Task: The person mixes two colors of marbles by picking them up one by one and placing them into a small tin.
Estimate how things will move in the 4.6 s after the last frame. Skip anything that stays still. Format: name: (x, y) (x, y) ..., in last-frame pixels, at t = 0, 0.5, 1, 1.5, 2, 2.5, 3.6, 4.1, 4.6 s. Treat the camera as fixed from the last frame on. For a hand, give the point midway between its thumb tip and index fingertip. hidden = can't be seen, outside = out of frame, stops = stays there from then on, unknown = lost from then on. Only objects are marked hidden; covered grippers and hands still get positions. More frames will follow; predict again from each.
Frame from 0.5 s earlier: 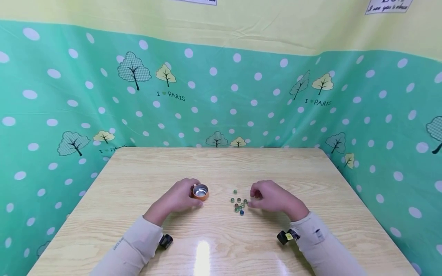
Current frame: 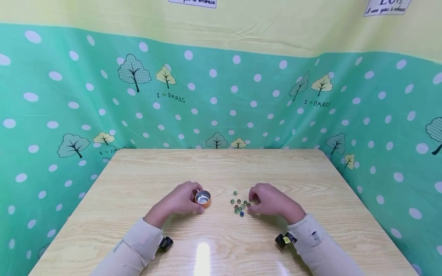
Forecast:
small orange tin: (203, 199) (204, 205) (205, 208) (206, 207) stops
brownish glass marble: (249, 205) (249, 205) (249, 205) (249, 204) (250, 204) (250, 202) (239, 196) (231, 199) (225, 199)
left hand: (200, 204) (203, 211) (203, 216) (204, 215) stops
right hand: (247, 208) (248, 209) (248, 209) (247, 209) (248, 208) (247, 205) (235, 200) (228, 203) (221, 203)

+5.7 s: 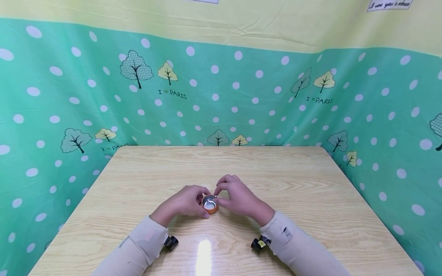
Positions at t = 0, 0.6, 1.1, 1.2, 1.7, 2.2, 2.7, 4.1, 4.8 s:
right hand: (212, 201) (212, 203) (211, 203) (211, 204) (214, 199) (219, 192) (225, 188) (233, 191) (233, 191)

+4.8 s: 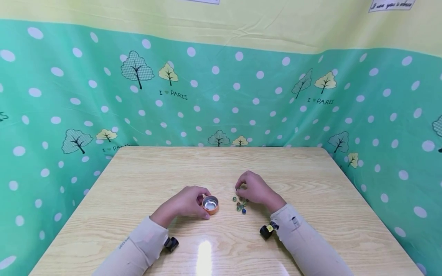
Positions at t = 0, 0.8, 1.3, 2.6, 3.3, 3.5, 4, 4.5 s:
green glass marble: (237, 189) (237, 189) (238, 187) (234, 184) (230, 184) (228, 184) (223, 189) (220, 192)
right hand: (234, 192) (234, 192) (235, 190) (231, 186) (225, 187) (224, 188) (219, 192) (216, 195)

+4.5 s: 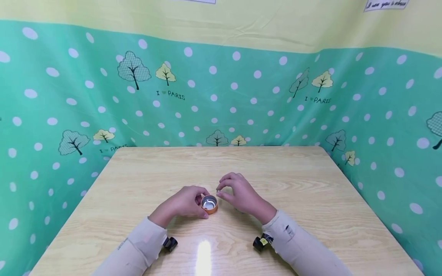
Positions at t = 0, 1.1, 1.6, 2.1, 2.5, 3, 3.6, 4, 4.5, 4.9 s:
green glass marble: (218, 192) (214, 197) (214, 198) (214, 199) (210, 207) stops
right hand: (214, 195) (211, 200) (210, 202) (210, 203) (211, 202) (215, 197) (222, 193) (225, 191) (230, 191) (230, 196)

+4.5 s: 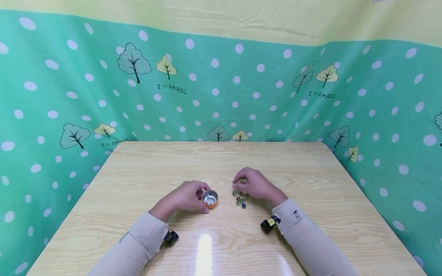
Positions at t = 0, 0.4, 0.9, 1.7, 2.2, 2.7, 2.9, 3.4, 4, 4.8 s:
green glass marble: (234, 193) (234, 193) (234, 191) (235, 191) (235, 188) (233, 186) (233, 185) (231, 182) (226, 185) (220, 188)
right hand: (231, 187) (231, 192) (231, 196) (232, 197) (232, 193) (234, 186) (233, 186) (227, 187) (223, 189) (216, 192)

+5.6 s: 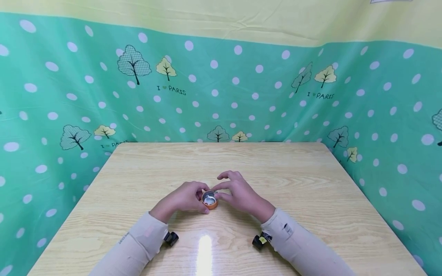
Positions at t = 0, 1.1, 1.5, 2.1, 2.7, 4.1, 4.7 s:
right hand: (211, 196) (210, 200) (211, 199) (222, 196) (229, 193) (239, 192) (239, 194)

